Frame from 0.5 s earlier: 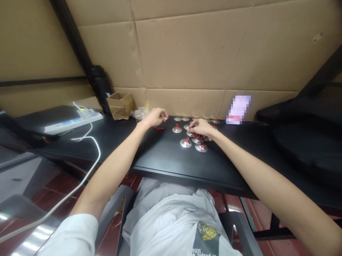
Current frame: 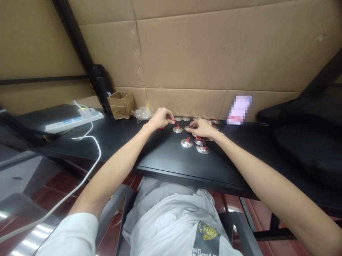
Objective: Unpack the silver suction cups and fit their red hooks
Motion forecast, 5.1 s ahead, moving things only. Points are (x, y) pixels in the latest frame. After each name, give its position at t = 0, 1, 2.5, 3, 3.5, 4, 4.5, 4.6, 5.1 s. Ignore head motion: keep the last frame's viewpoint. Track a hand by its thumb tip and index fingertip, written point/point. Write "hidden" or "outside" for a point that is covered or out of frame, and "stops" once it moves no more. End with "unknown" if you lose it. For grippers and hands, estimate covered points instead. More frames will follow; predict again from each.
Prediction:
silver suction cup: (189, 129) (191, 124) (184, 117) (187, 115) (186, 118) (188, 123) (187, 130) stops
red hook: (175, 122) (181, 121) (182, 116) (184, 115) (184, 116) (189, 117) (187, 126) stops
red hook: hidden hidden hidden hidden hidden hidden hidden (162, 127) (168, 122)
left hand: (175, 123)/(175, 122) (183, 122)/(184, 122) (185, 117)/(184, 119) (187, 116)/(187, 116) (182, 114)/(185, 113) (187, 121)/(188, 118) (160, 126)/(163, 124) (159, 127)/(162, 125) (164, 125)/(167, 124)
right hand: (188, 130)/(190, 127) (188, 121)/(193, 127) (184, 120)/(183, 114) (186, 113)/(188, 114) (186, 115)/(187, 117) (191, 116)/(190, 117) (196, 124)/(192, 120) (196, 126)/(193, 122) (194, 128)/(195, 126)

